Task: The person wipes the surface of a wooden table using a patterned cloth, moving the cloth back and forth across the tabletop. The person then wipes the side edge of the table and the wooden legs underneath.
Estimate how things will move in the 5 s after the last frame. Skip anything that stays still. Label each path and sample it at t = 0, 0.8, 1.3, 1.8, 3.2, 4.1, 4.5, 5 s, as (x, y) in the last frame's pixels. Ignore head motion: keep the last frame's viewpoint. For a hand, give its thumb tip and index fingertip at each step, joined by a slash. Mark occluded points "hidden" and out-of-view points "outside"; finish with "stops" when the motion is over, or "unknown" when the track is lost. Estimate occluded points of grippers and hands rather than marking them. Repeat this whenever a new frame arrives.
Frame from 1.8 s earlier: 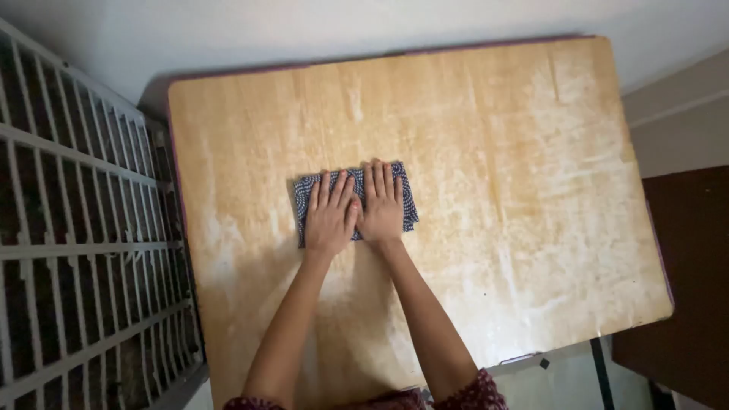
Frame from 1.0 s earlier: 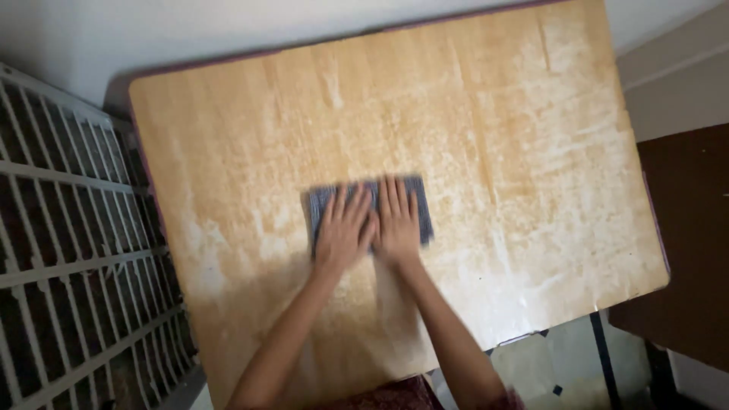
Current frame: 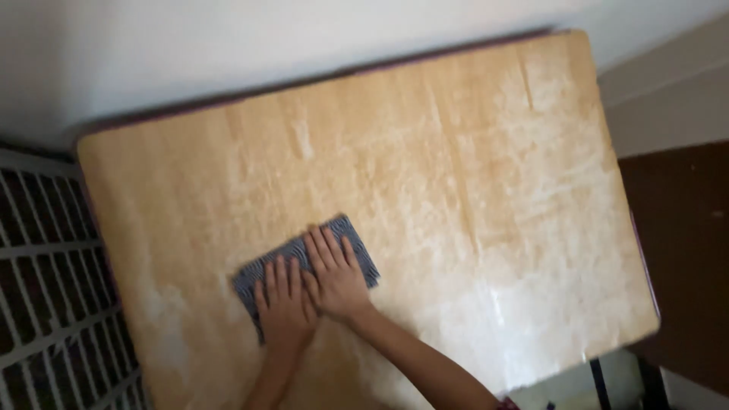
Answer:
dark blue patterned cloth: (305, 277) (375, 197) (372, 365) (313, 349) (565, 113) (462, 123) (443, 207) (436, 107)
left hand: (306, 290)/(292, 260) (370, 212)/(362, 177) (365, 378)/(367, 343) (314, 362)/(297, 332) (558, 124)/(573, 90) (459, 126)/(462, 93) (439, 211)/(440, 177) (434, 111)/(432, 76)
right hand: (305, 273)/(310, 234) (375, 191)/(392, 157) (371, 368)/(390, 332) (315, 364)/(304, 325) (578, 111)/(591, 85) (464, 121)/(473, 90) (444, 206)/(451, 174) (438, 103)/(443, 71)

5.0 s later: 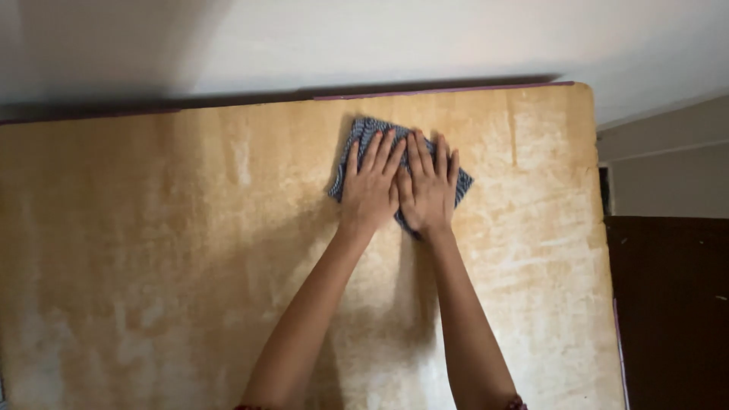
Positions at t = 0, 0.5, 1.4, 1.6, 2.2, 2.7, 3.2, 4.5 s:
dark blue patterned cloth: (400, 174) (398, 273) (358, 165) (264, 181) (296, 250) (506, 207) (582, 361) (223, 294)
left hand: (398, 178)/(400, 140) (396, 282)/(403, 243) (353, 169)/(347, 130) (258, 182)/(241, 149) (292, 252)/(276, 215) (504, 207)/(501, 173) (576, 365)/(608, 330) (228, 285)/(215, 246)
right hand: (402, 172)/(413, 136) (402, 272)/(416, 240) (357, 161)/(376, 126) (258, 181)/(272, 140) (294, 253)/(307, 211) (511, 205)/(529, 172) (583, 363)/(608, 343) (224, 320)/(220, 271)

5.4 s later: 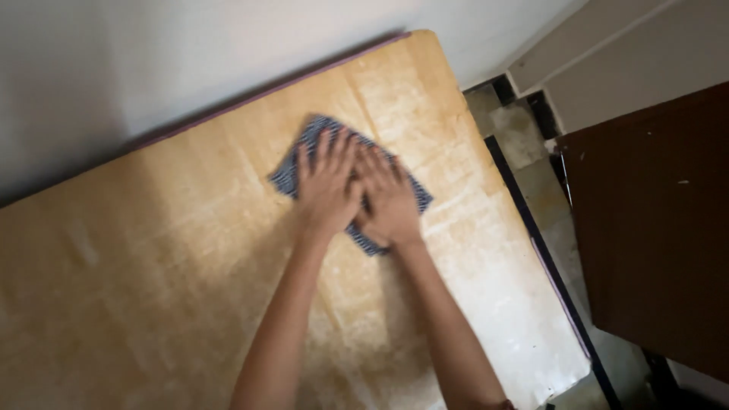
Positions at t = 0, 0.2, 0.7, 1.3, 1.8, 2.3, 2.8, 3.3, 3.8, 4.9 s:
dark blue patterned cloth: (351, 183) (442, 189) (441, 218) (215, 284) (414, 291) (475, 345) (340, 372) (394, 372) (451, 359) (460, 347)
left hand: (357, 178)/(351, 137) (456, 189)/(463, 156) (455, 217)/(465, 184) (215, 279)/(212, 234) (421, 289)/(433, 253) (481, 342)/(498, 313) (344, 364)/(350, 324) (372, 393)/(369, 353) (428, 377)/(424, 336) (436, 367)/(445, 334)
right hand: (356, 194)/(357, 151) (440, 208)/(453, 168) (434, 230)/(448, 200) (216, 305)/(218, 254) (412, 302)/(434, 269) (468, 353)/(494, 327) (333, 381)/(353, 342) (418, 354)/(436, 343) (474, 339)/(496, 331) (487, 332)/(507, 319)

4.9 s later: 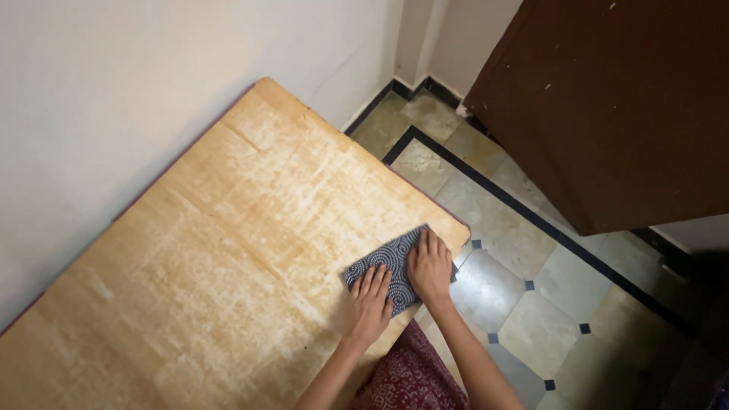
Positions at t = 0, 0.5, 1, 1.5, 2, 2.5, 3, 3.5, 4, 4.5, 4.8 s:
dark blue patterned cloth: (400, 271) (396, 268) (401, 262) (388, 262) (358, 250) (391, 219) (419, 261) (400, 267) (405, 260) (417, 265) (391, 240)
left hand: (390, 297)/(386, 268) (385, 298)/(383, 270) (388, 293)/(387, 265) (378, 298)/(374, 275) (365, 291)/(354, 265) (388, 265)/(380, 237) (406, 300)/(403, 271) (385, 309)/(382, 279) (392, 302)/(389, 273) (390, 306)/(392, 287) (365, 303)/(361, 287)
right hand: (413, 249)/(425, 230) (402, 246)/(420, 228) (404, 244)/(429, 222) (373, 249)/(404, 224) (344, 246)/(348, 212) (376, 208)/(398, 175) (409, 243)/(446, 223) (384, 253)/(424, 228) (389, 242)/(427, 218) (396, 245)/(440, 232) (363, 224)/(401, 196)

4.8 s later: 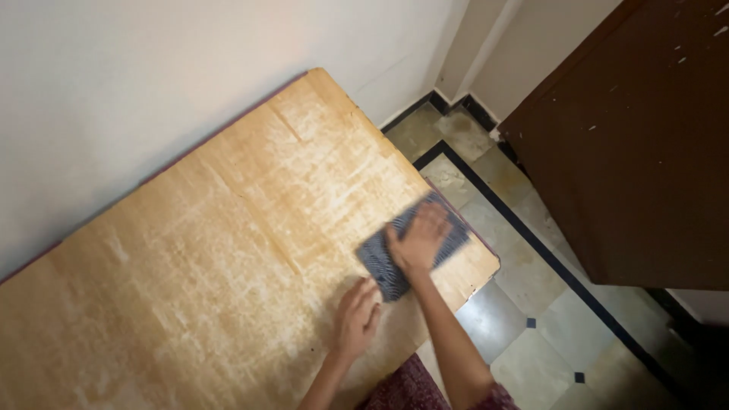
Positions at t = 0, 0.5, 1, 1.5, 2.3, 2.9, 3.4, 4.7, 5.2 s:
dark blue patterned cloth: (412, 245) (374, 252) (435, 263) (257, 385) outside (278, 380) outside outside outside
left hand: (376, 302)/(374, 285) (340, 294)/(335, 276) (332, 316)/(325, 292) (225, 368)/(223, 345) (159, 409)/(168, 384) (170, 403)/(167, 376) (174, 398)/(173, 370) (175, 395)/(177, 370) (177, 392)/(175, 366)
right hand: (388, 223)/(431, 203) (350, 249)/(359, 213) (414, 240)/(457, 228) (235, 378)/(243, 342) outside/(155, 396) (243, 368)/(292, 335) (195, 401)/(205, 373) (190, 407)/(218, 366) (210, 390)/(243, 354)

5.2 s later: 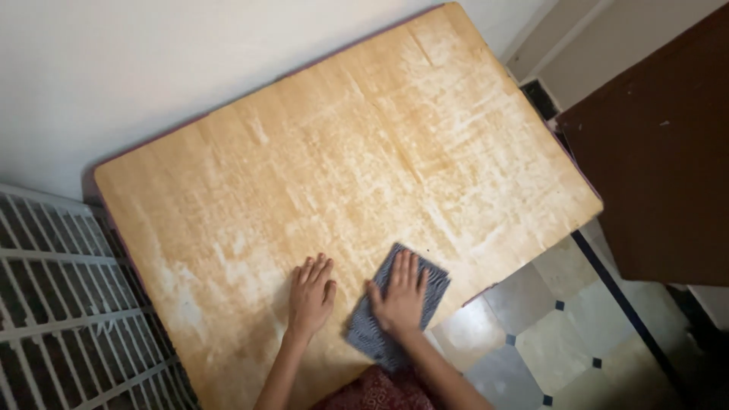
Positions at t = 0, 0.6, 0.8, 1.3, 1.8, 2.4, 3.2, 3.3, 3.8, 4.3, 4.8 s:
dark blue patterned cloth: (398, 306) (324, 298) (310, 331) (423, 223) (389, 281) (305, 260) (480, 162) (444, 142) (395, 194) (433, 54) (343, 135)
left hand: (333, 280)/(329, 259) (312, 274)/(303, 253) (306, 276)/(297, 257) (302, 276)/(295, 257) (310, 249)/(299, 230) (294, 234)/(285, 217) (319, 197)/(297, 173) (322, 195)/(295, 168) (328, 185)/(299, 156) (325, 173)/(299, 148) (319, 173)/(290, 150)
right hand: (368, 279)/(402, 251) (304, 282)/(304, 258) (294, 346)/(289, 320) (397, 213)/(426, 187) (360, 286)/(372, 248) (286, 270)/(282, 235) (455, 144)/(504, 130) (417, 129)/(458, 107) (377, 196)/(385, 158) (409, 43)/(445, 20) (332, 144)/(322, 112)

